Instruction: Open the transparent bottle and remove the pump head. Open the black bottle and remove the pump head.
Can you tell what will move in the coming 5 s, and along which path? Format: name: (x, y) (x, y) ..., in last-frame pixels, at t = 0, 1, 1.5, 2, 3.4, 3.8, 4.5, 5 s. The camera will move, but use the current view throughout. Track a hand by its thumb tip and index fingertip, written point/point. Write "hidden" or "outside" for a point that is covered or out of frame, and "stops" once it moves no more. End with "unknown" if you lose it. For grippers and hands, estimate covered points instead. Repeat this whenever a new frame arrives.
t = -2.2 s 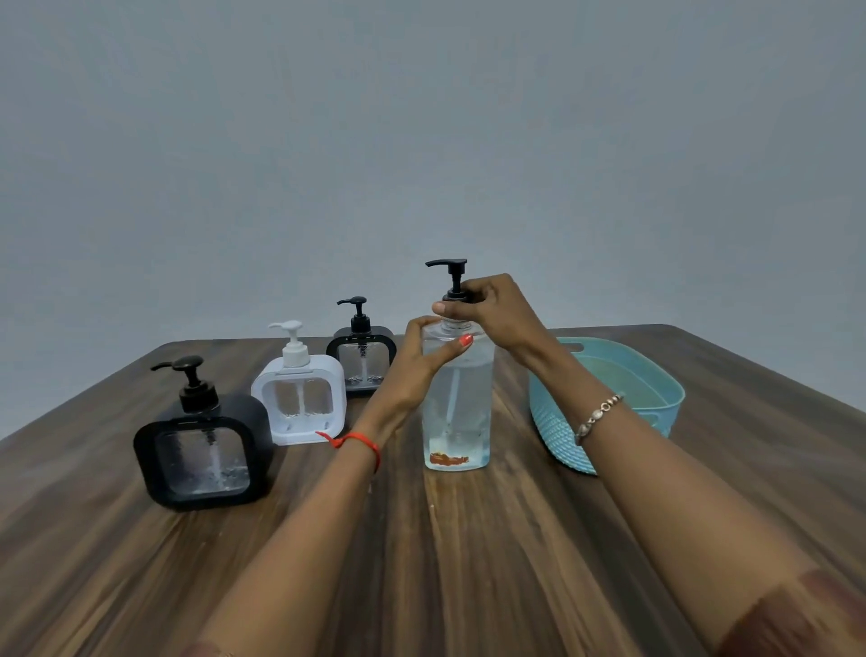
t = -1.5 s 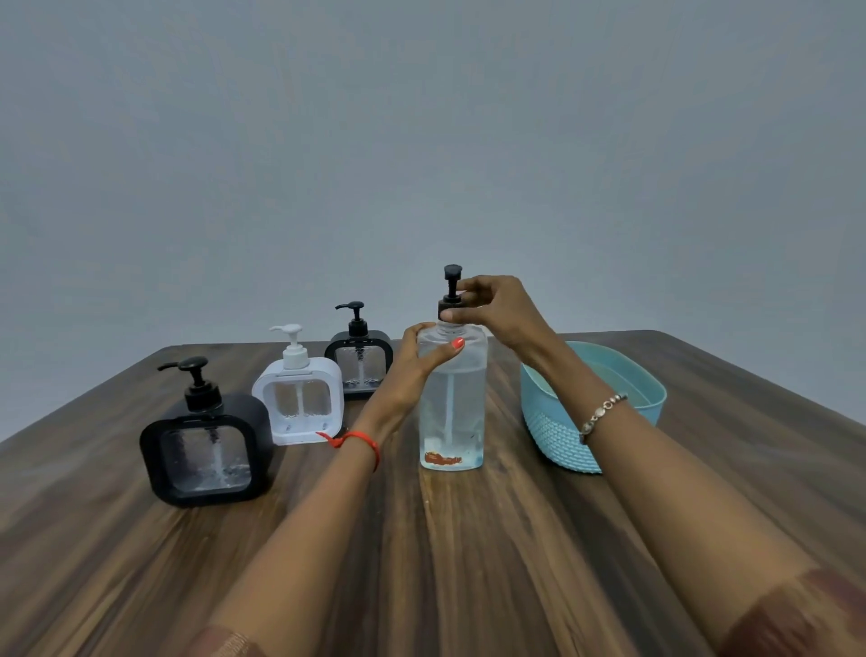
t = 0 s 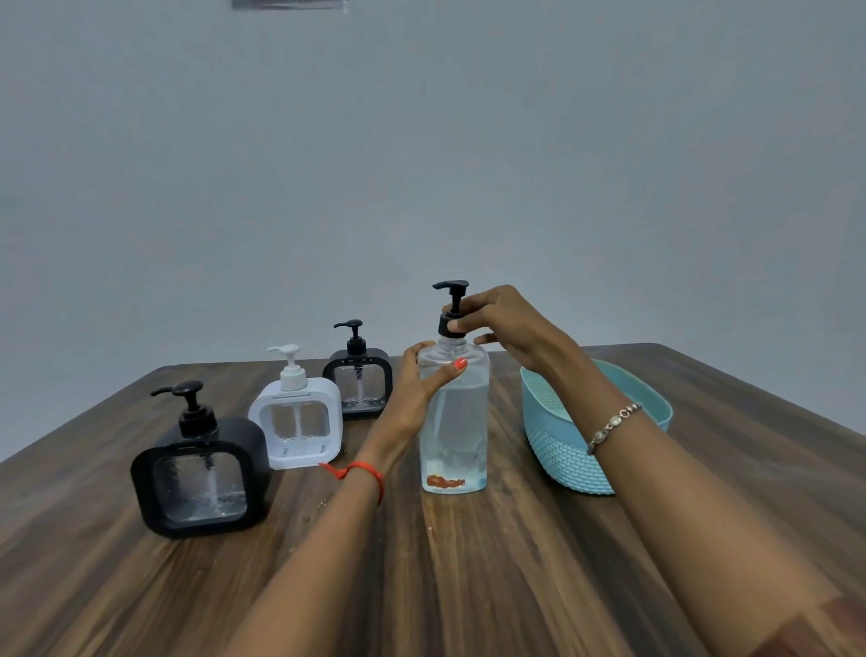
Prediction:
black pump head with long tube: (453, 320) (493, 191) (533, 146) (556, 324) (522, 500) stops
black square bottle: (202, 477) (202, 477) (202, 477) (202, 477) (202, 477) (202, 477) (217, 483) (304, 506)
black pump head with short tube: (196, 420) (196, 420) (196, 420) (196, 420) (196, 420) (196, 420) (228, 399) (320, 399)
left hand: (461, 359)/(441, 340) (462, 359)/(443, 341) (464, 359)/(444, 341) (462, 360)/(441, 340) (419, 385)/(387, 358) (205, 401)/(183, 376) (240, 464)/(215, 428) (303, 494)/(324, 424)
right hand: (453, 329)/(443, 319) (471, 199)/(492, 215) (501, 153)/(509, 151) (538, 346)/(543, 302) (465, 450)/(434, 451) (250, 432)/(259, 411) (192, 409)/(226, 422) (303, 420)/(294, 404)

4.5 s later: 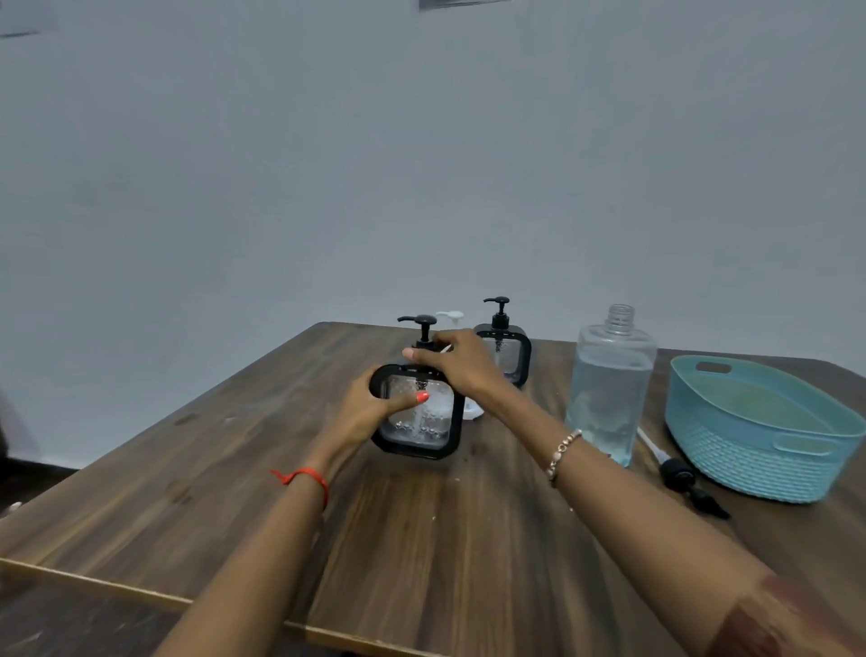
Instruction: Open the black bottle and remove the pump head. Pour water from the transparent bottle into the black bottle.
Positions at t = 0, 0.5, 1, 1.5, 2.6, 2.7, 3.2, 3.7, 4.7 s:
tall transparent bottle: (610, 393) (610, 393) (610, 393) (610, 393) (610, 393) (610, 393) (610, 393) (612, 393) (658, 330)
black square bottle: (418, 410) (513, 435) (533, 418) (518, 416) (472, 401) (474, 401) (494, 400) (519, 394) (563, 380)
black pump head with short tube: (425, 347) (515, 354) (527, 340) (521, 346) (537, 504) (535, 503) (534, 484) stops
left hand: (429, 400)/(402, 371) (512, 425)/(509, 377) (532, 404)/(524, 369) (519, 402)/(501, 370) (470, 383)/(450, 366) (472, 383)/(452, 366) (492, 387)/(475, 364) (518, 384)/(499, 354) (572, 367)/(532, 336)
right hand: (401, 350)/(420, 365) (506, 368)/(486, 357) (515, 342)/(507, 340) (502, 350)/(514, 356) (553, 490)/(520, 486) (550, 490)/(519, 487) (587, 465)/(542, 445) (597, 375)/(602, 345) (626, 349)/(656, 293)

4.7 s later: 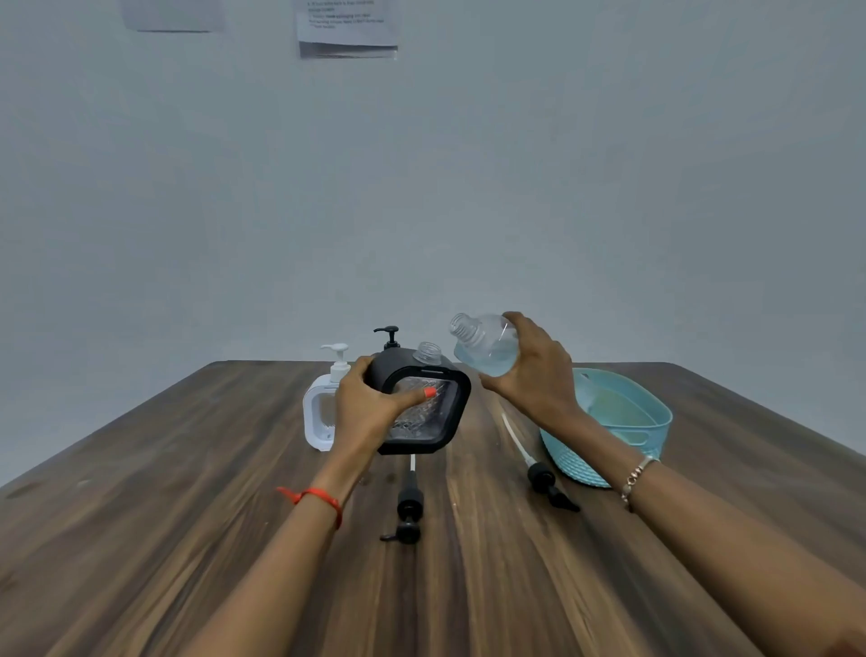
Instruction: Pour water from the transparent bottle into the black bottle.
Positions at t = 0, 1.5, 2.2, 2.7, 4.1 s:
tall transparent bottle: (503, 351) (546, 372) stops
black square bottle: (418, 404) (432, 416) (433, 421) (434, 422) (438, 427)
left hand: (432, 390)/(398, 363) (451, 407)/(412, 368) (454, 414)/(417, 375) stops
right hand: (481, 370)/(501, 318) (505, 394)/(505, 339) (512, 401)/(507, 344) stops

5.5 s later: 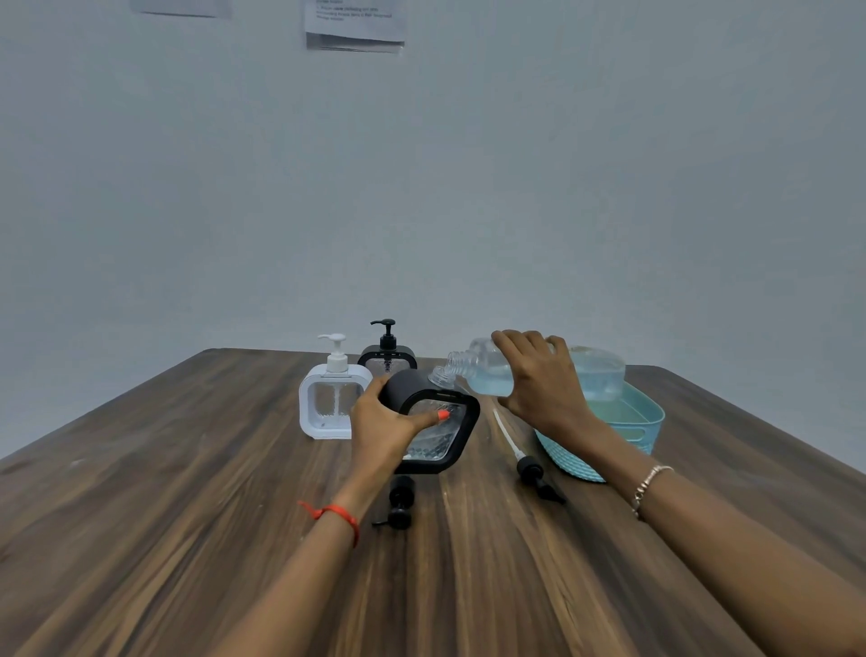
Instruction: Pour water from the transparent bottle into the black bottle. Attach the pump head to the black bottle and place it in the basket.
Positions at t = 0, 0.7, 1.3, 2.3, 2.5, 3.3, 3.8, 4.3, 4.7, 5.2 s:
tall transparent bottle: (541, 370) (497, 377) (473, 412) (483, 415) stops
black square bottle: (430, 423) (407, 415) (392, 418) (382, 401) (388, 399) (411, 391) (412, 389) (422, 389) (433, 391) (431, 390)
black pump head with short tube: (402, 494) (402, 494) (402, 494) (398, 470) (427, 343) (416, 314) (411, 319) (424, 320) (441, 322) (431, 321)
left hand: (448, 413)/(411, 377) (421, 404)/(391, 375) (396, 406)/(375, 377) (388, 390)/(365, 364) (396, 389)/(371, 362) (420, 377)/(393, 350) (420, 372)/(396, 349) (428, 374)/(407, 347) (439, 375)/(416, 347) (437, 374)/(412, 346)
right hand: (509, 399)/(498, 343) (468, 372)/(496, 327) (470, 404)/(478, 353) (405, 474)/(386, 460) (423, 338)/(421, 326) (405, 299)/(408, 297) (446, 307)/(438, 318) (432, 295)/(447, 322) (410, 330)/(442, 326) (416, 339)/(428, 322)

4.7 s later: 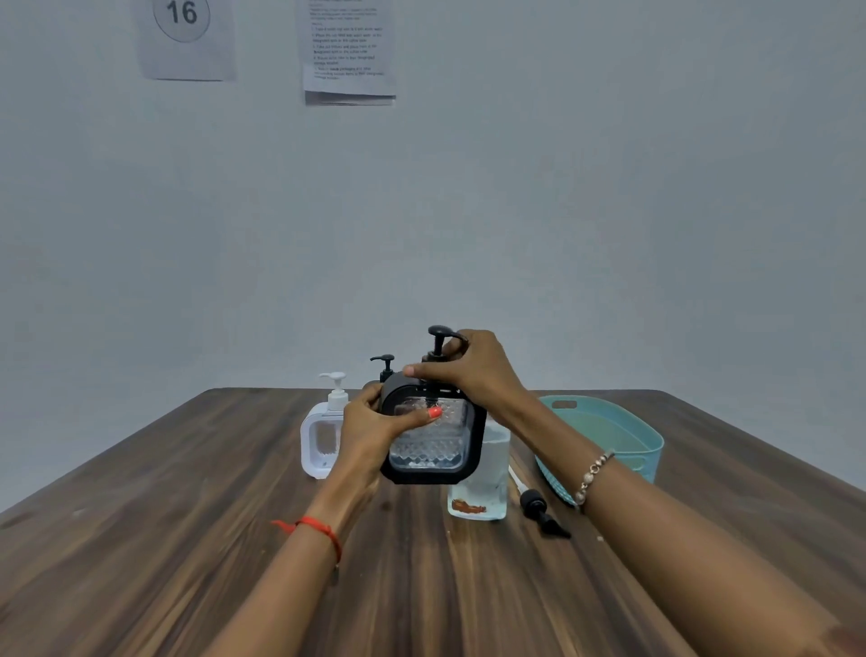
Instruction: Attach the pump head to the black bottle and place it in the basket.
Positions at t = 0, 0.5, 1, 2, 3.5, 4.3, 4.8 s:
black square bottle: (432, 429) (430, 429) (432, 436) (564, 401) (582, 426) stops
black pump head with short tube: (437, 362) (427, 361) (440, 361) (563, 336) (577, 393) stops
left hand: (437, 414)/(414, 386) (435, 413)/(410, 385) (445, 415)/(415, 390) (565, 377)/(539, 356) (568, 419)/(565, 413) (570, 419)/(562, 416) (574, 341)/(567, 321)
right hand: (407, 371)/(438, 366) (414, 379)/(424, 361) (418, 364)/(449, 385) (593, 374)/(573, 341) (596, 411)/(582, 391) (594, 413)/(581, 396) (572, 313)/(565, 311)

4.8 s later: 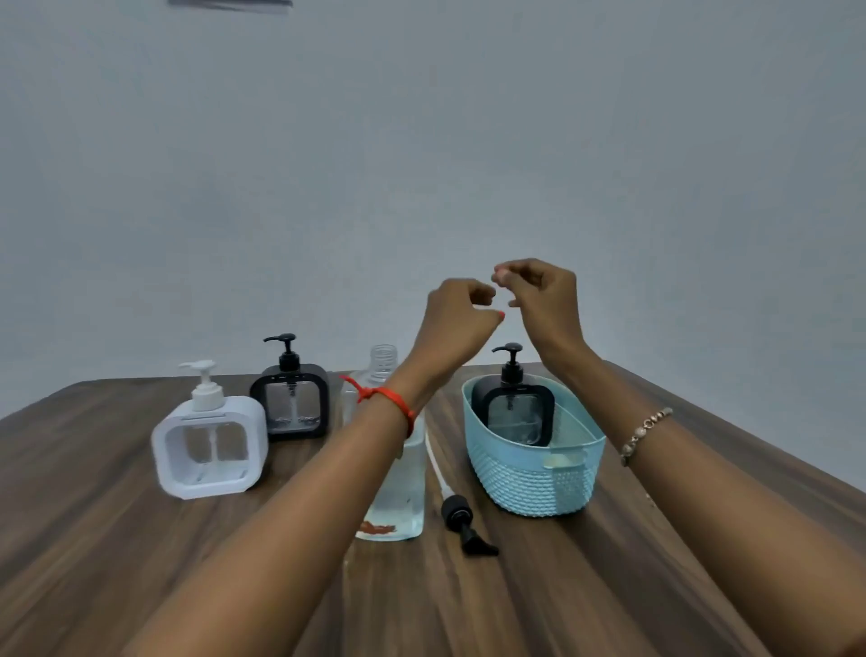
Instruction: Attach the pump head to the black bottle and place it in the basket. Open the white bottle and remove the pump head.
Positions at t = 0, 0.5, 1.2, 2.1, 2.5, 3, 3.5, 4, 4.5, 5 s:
white square bottle: (211, 447) (211, 447) (215, 449) (240, 442) (222, 447) (241, 437) (247, 439) (236, 454) (201, 452) (200, 446)
white pump head: (207, 394) (207, 394) (206, 396) (229, 367) (223, 374) (230, 359) (240, 360) (260, 305) (272, 346) (292, 565)
left hand: (501, 309)/(494, 285) (205, 286)/(199, 268) (209, 446)/(198, 417) (227, 435)/(221, 395) (197, 438)/(214, 396) (221, 428)/(218, 388) (235, 433)/(224, 394) (222, 448)/(216, 406) (193, 437)/(164, 406) (191, 428)/(158, 402)
right hand: (500, 273)/(491, 271) (272, 277)/(274, 266) (210, 430)/(224, 424) (195, 387)/(235, 397) (210, 377)/(208, 346) (192, 381)/(227, 369) (205, 376)/(231, 373) (229, 312)/(243, 320) (251, 371)/(255, 335) (298, 565)/(273, 557)

